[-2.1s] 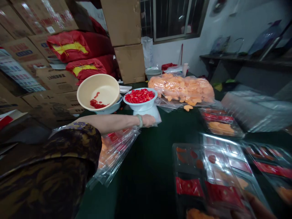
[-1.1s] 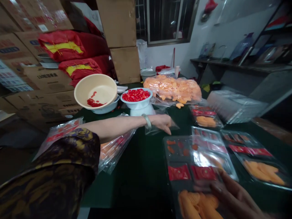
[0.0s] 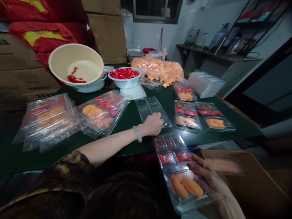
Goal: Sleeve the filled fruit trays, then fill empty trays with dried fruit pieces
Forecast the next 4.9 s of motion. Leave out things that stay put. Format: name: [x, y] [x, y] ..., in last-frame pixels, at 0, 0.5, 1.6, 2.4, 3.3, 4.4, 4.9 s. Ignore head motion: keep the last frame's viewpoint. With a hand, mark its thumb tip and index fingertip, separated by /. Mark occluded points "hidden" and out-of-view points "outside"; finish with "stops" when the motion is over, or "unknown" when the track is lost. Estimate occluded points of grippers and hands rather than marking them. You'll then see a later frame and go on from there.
clear tray of orange pieces and red packets: [179, 169] [172, 164] [174, 166] [162, 163] [164, 165] [152, 157] [151, 136]
clear plastic sleeve: [152, 111] [153, 111] [148, 115] [154, 117] [149, 118] [148, 121] [147, 115]
left hand: [160, 129]/[160, 126] [161, 125]/[154, 129] [159, 131]/[157, 135] [140, 126]/[138, 128] [141, 134]/[144, 139] [136, 144]/[142, 135] [137, 133]/[145, 128]
right hand: [189, 164]/[185, 154] [183, 158]/[177, 150] [183, 159]/[176, 147] [172, 156]/[167, 140] [174, 160]/[171, 140] [163, 149]/[167, 143] [158, 149]/[160, 132]

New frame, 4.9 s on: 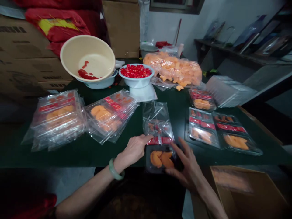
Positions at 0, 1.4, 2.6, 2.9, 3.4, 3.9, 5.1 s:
clear tray of orange pieces and red packets: [160, 146] [155, 129] [57, 105] stops
clear tray of orange pieces and red packets: [202, 127] [202, 127] [202, 127] [199, 123] [192, 124] [191, 125] [206, 198]
clear plastic sleeve: [157, 122] [155, 129] [57, 106] stops
clear plastic sleeve: hidden hidden hidden hidden hidden [147, 92] [176, 115]
left hand: [146, 142]/[154, 138] [141, 150]/[135, 139] [115, 120]/[116, 110] [190, 120]/[187, 117] [168, 109]/[166, 107] [152, 98]/[151, 96] [179, 140]/[174, 138]
right hand: [167, 165]/[171, 145] [154, 146]/[155, 150] [210, 139]/[210, 135] [209, 129]/[209, 127] [196, 124]/[197, 123] [197, 123]/[199, 122] [218, 191]/[204, 177]

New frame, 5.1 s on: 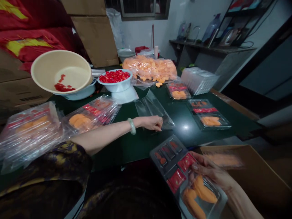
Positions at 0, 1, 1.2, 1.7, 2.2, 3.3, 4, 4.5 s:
clear tray of orange pieces and red packets: [186, 176] [176, 156] [177, 154] [177, 158] [176, 169] [149, 145] [145, 127] [142, 117]
clear plastic sleeve: [153, 109] [149, 111] [151, 110] [156, 115] [165, 119] [147, 122] [145, 121] [142, 117]
left hand: [161, 131]/[156, 131] [162, 123]/[162, 125] [163, 124]/[164, 124] [175, 129]/[173, 133] [152, 128]/[152, 128] [132, 139]/[134, 143] [129, 136]/[131, 140] [136, 151]/[139, 152]
right hand: [192, 167]/[183, 158] [181, 148]/[178, 146] [181, 146]/[178, 144] [182, 147]/[180, 133] [184, 159]/[176, 141] [156, 147]/[161, 133] [148, 146]/[152, 138] [141, 130]/[141, 131]

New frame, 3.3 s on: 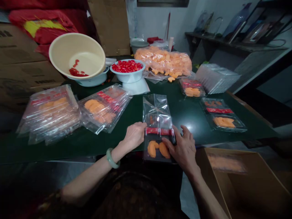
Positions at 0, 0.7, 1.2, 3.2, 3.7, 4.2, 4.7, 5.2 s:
clear tray of orange pieces and red packets: [159, 137] [155, 120] [154, 110] hidden [46, 100] stops
clear tray of orange pieces and red packets: [192, 88] [192, 88] [192, 88] [191, 87] [187, 101] [181, 122] [177, 120] [184, 149]
clear plastic sleeve: [157, 116] [155, 114] [153, 110] hidden [46, 101] stops
clear plastic sleeve: hidden hidden hidden hidden hidden [138, 84] [136, 85] [162, 101]
left hand: [142, 129]/[145, 133] [141, 126]/[143, 130] [146, 141]/[149, 142] [187, 87]/[184, 91] [163, 89]/[160, 90] [148, 86]/[148, 85] [143, 81]/[136, 82] [168, 120]/[167, 117]
right hand: [166, 140]/[173, 128] [158, 139]/[162, 131] [152, 122]/[151, 123] [195, 79]/[194, 82] unknown

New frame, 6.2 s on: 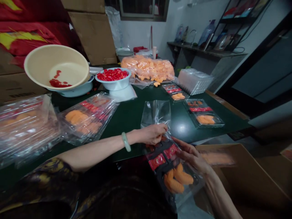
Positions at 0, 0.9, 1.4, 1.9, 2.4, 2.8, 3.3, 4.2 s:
clear tray of orange pieces and red packets: [170, 164] [165, 157] [146, 148] [146, 138] [147, 138] [147, 139] [157, 137] [158, 116]
clear plastic sleeve: [156, 117] [153, 114] [144, 119] [143, 120] [145, 118] [145, 115] [144, 89] [145, 121]
left hand: [160, 135]/[163, 138] [142, 131]/[146, 126] [135, 138]/[140, 135] [133, 132]/[137, 133] [137, 132]/[140, 133] [143, 127]/[143, 129] [134, 92]/[135, 91] [130, 113]/[117, 106]
right hand: [177, 151]/[170, 138] [175, 147]/[173, 137] [154, 148]/[160, 136] [149, 156]/[150, 144] [148, 155]/[150, 144] [158, 154]/[151, 146] [169, 152]/[161, 144] [152, 118]/[152, 116]

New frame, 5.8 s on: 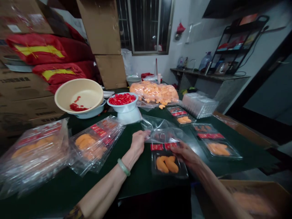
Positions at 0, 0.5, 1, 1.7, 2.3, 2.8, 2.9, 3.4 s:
clear tray of orange pieces and red packets: [167, 153] [195, 202] outside [182, 217] [181, 208] [156, 167] [156, 165] [156, 150]
clear plastic sleeve: [161, 130] [159, 132] [163, 149] [158, 149] [166, 148] [151, 142] [150, 144] [154, 142]
left hand: [149, 131]/[145, 136] [154, 140]/[155, 144] [159, 158]/[165, 159] [164, 164]/[164, 169] [152, 158]/[150, 164] [143, 161]/[148, 161] [142, 158]/[148, 158] [151, 163]/[160, 162]
right hand: [170, 148]/[171, 139] [203, 187]/[185, 162] [189, 211]/[172, 183] unknown

